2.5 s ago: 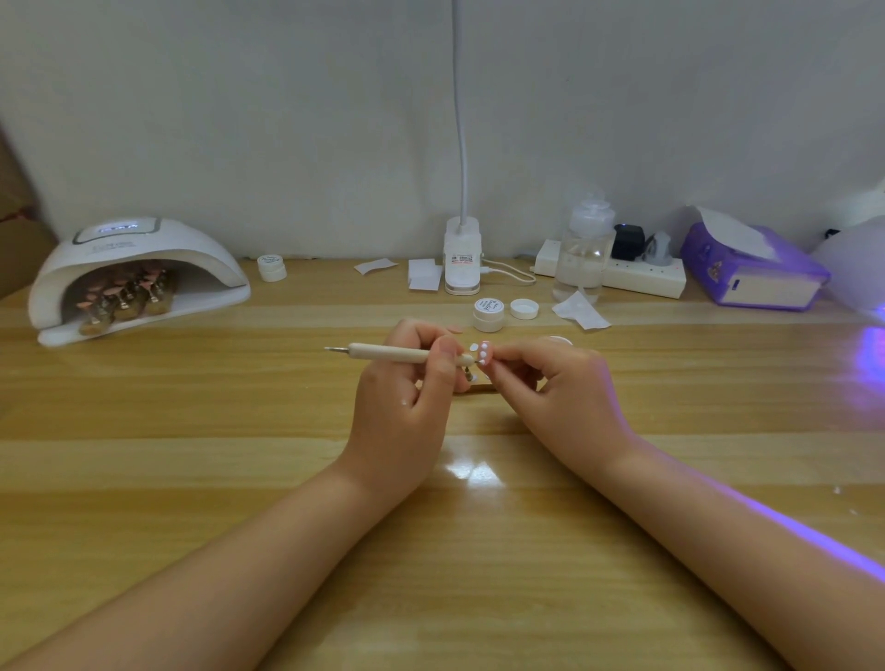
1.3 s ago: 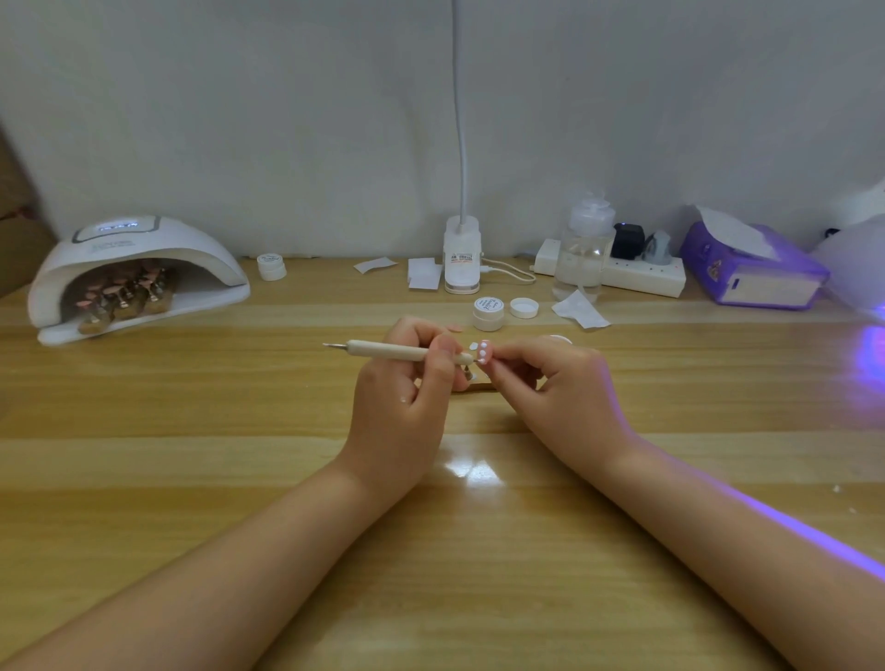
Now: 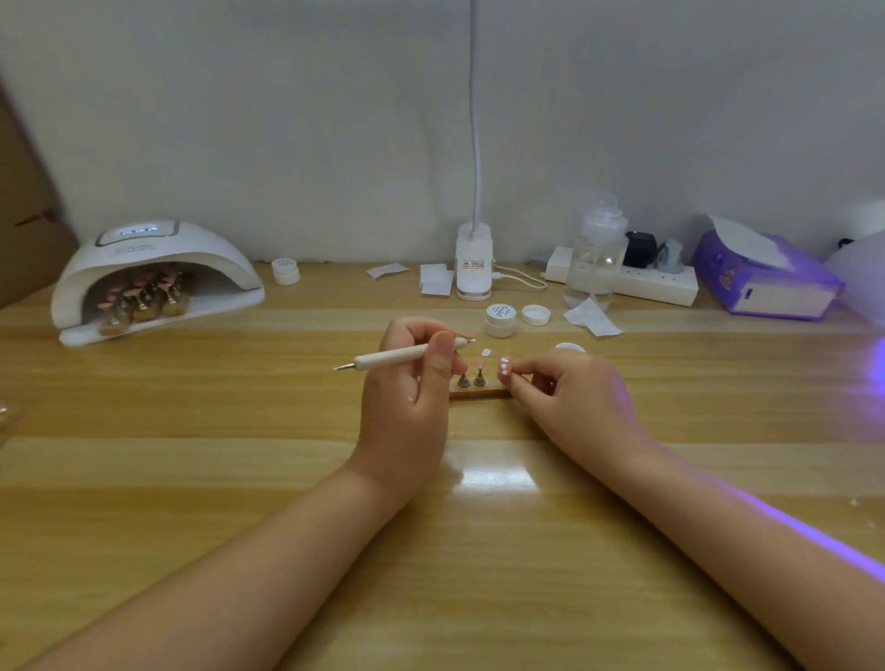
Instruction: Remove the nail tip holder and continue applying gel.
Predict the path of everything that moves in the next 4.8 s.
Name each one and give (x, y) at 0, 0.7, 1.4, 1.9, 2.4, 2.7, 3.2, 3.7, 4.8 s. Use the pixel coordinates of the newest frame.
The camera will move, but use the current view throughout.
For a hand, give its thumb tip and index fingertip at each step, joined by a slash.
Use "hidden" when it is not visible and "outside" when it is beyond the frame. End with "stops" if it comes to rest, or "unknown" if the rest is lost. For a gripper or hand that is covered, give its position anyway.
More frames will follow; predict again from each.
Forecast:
white dotting pen: (402, 354) (402, 354) (399, 353) (398, 353) (401, 353) (396, 331) (413, 279) (430, 294) (399, 298)
open white gel jar: (570, 349) (570, 349) (570, 349) (570, 349) (568, 358) (572, 340) (510, 341) (505, 348) (510, 339)
metal holder with pink nail tip: (505, 372) (505, 374) (511, 375) (525, 369) stops
left hand: (445, 328)/(456, 337) (444, 328)/(456, 336) (440, 327)/(454, 336) (443, 328)/(452, 335) (444, 325)/(454, 335) (441, 307)/(454, 324) (456, 271)/(467, 305) (473, 288)/(476, 324) (440, 292)/(449, 304)
right hand: (506, 371)/(496, 369) (507, 367)/(510, 394) (504, 381)/(503, 376) (524, 382)/(566, 382) (551, 371)/(574, 356) (556, 352)/(578, 340) (491, 366)/(519, 344) (492, 369)/(510, 355) (488, 367)/(513, 347)

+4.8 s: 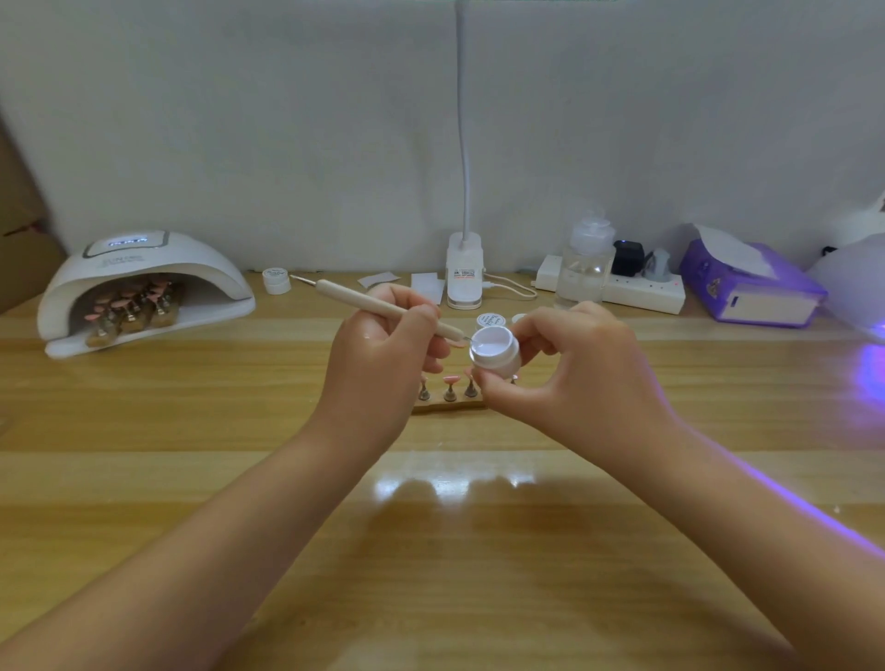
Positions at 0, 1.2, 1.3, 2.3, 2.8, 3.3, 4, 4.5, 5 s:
white dotting pen: (386, 310) (365, 287) (365, 296) (372, 343) (360, 344) (373, 353) (372, 351) (387, 354) (409, 364)
open white gel jar: (495, 351) (478, 372) (483, 365) (559, 369) stops
left hand: (427, 304)/(435, 316) (394, 253)/(419, 285) (389, 261)/(414, 292) (391, 318)/(413, 349) (379, 319)/(402, 346) (392, 327)/(412, 355) (392, 327)/(415, 352) (413, 330)/(428, 356) (441, 344)/(460, 362)
right hand: (474, 379)/(499, 358) (452, 400)/(491, 380) (457, 394)/(501, 375) (551, 371)/(572, 346) (485, 387)/(494, 391) (483, 376)/(480, 371) (489, 399)/(481, 400) (491, 395)/(480, 392) (483, 390)/(470, 388)

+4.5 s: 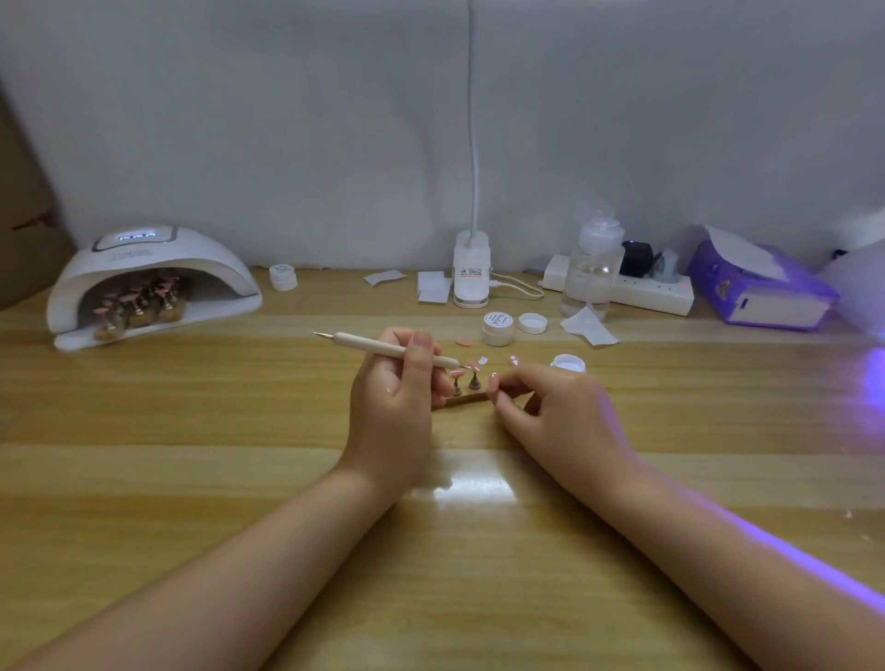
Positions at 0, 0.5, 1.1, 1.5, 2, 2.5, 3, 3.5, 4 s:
white dotting pen: (396, 351) (418, 361) stops
left hand: (422, 327)/(436, 354) (450, 342)/(469, 360) stops

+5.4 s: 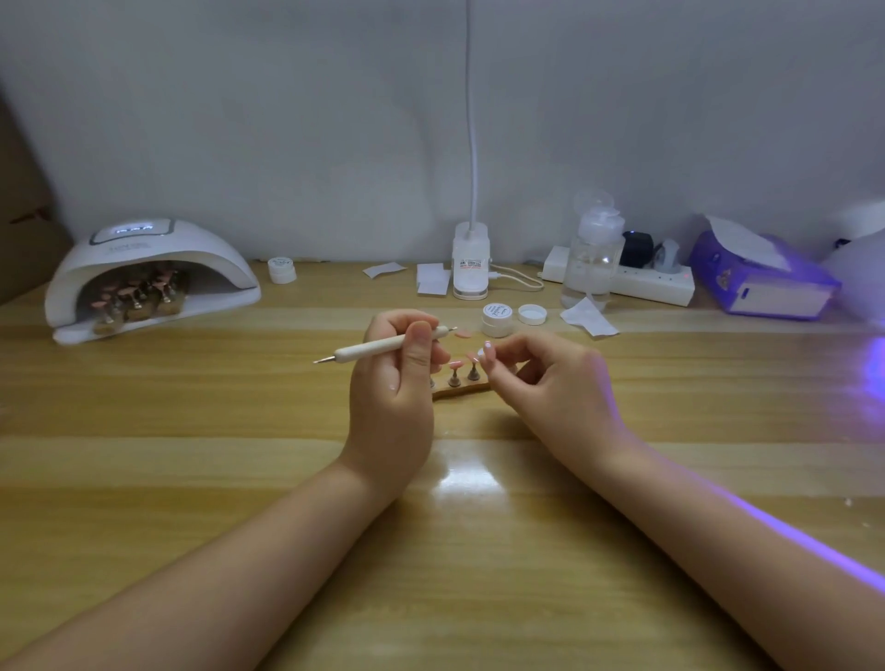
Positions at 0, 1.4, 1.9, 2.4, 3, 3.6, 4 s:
white dotting pen: (386, 344) (392, 341) (389, 342) (391, 336) (422, 329) (428, 335) (430, 336)
open white gel jar: (568, 355) (568, 355) (568, 355) (568, 323) (506, 362) stops
left hand: (417, 318)/(436, 324) (426, 317)/(442, 327) (421, 321)/(440, 328) (429, 316)/(450, 328) (458, 318)/(467, 351) (464, 327)/(472, 359) (467, 329)/(475, 360)
right hand: (482, 353)/(483, 364) (485, 355)/(501, 372) (555, 371)/(582, 338) (547, 336)/(570, 330) (508, 385)/(533, 360) stops

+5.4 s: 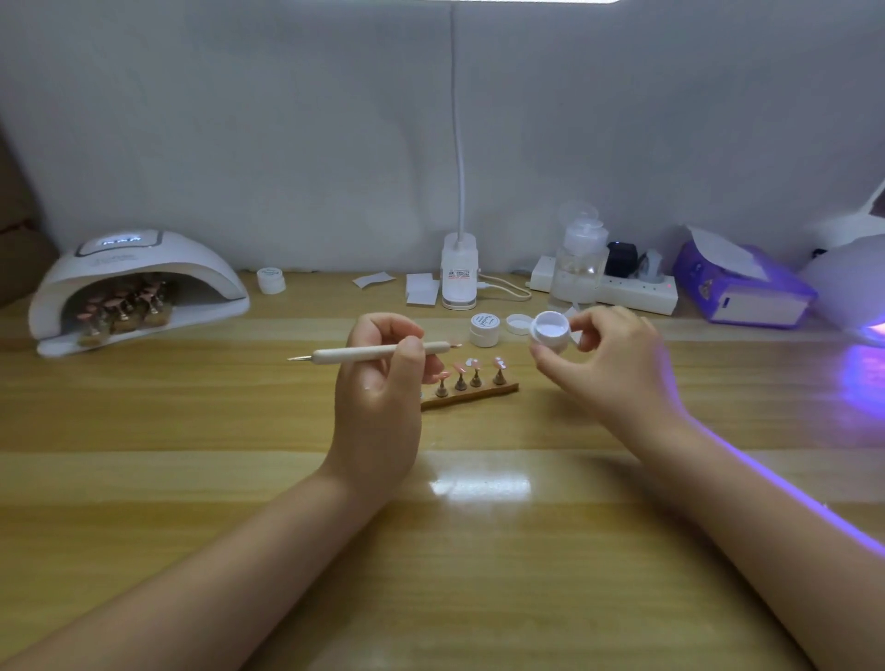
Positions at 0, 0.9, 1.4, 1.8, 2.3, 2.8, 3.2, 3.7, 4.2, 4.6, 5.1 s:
white dotting pen: (375, 351) (375, 362) (383, 365) (388, 366) (386, 366) (381, 367) (393, 372) (397, 375) stops
open white gel jar: (550, 331) (554, 349) (557, 360) stops
left hand: (414, 338)/(421, 335) (409, 348)/(418, 355) (416, 350)/(425, 359) (421, 353)/(428, 361) (420, 353)/(429, 362) (418, 351)/(429, 357) (426, 358)/(452, 364) (432, 359)/(456, 370) stops
right hand: (535, 342)/(562, 334) (496, 349)/(507, 374) (472, 372)/(484, 388) (474, 366)/(482, 378) (481, 366)/(481, 378) (475, 388)/(474, 391) (474, 386)/(466, 382) stops

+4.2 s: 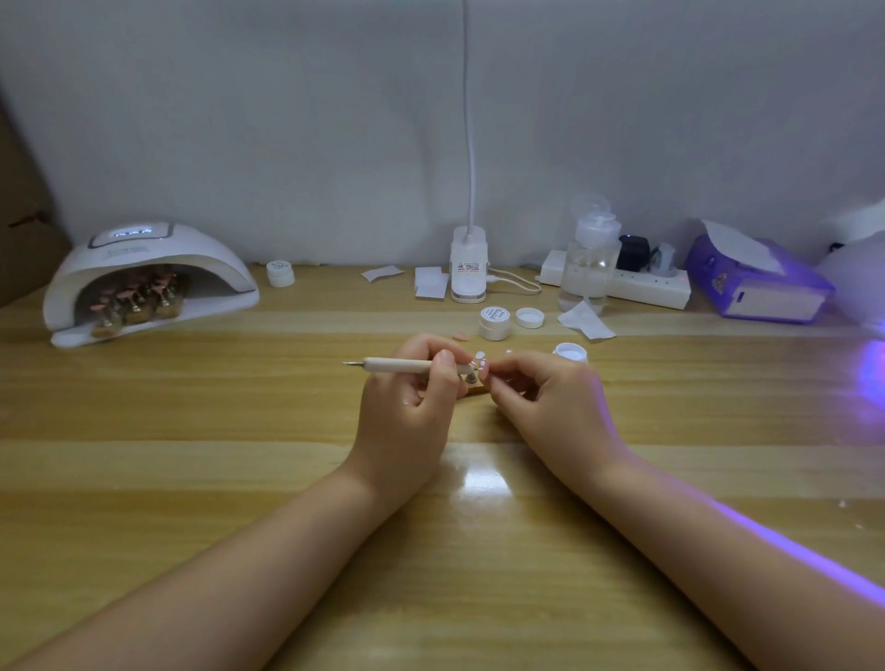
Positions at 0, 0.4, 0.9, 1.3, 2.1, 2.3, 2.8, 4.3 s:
white dotting pen: (412, 365) (413, 366) (413, 366) (412, 365) (412, 365) (410, 364) (411, 363) (382, 350)
left hand: (444, 350)/(469, 360) (445, 350)/(469, 361) (445, 350)/(469, 361) (445, 350)/(468, 362) (445, 350)/(470, 360) (444, 348)/(468, 360) (444, 349)/(467, 359) (412, 326)/(442, 330)

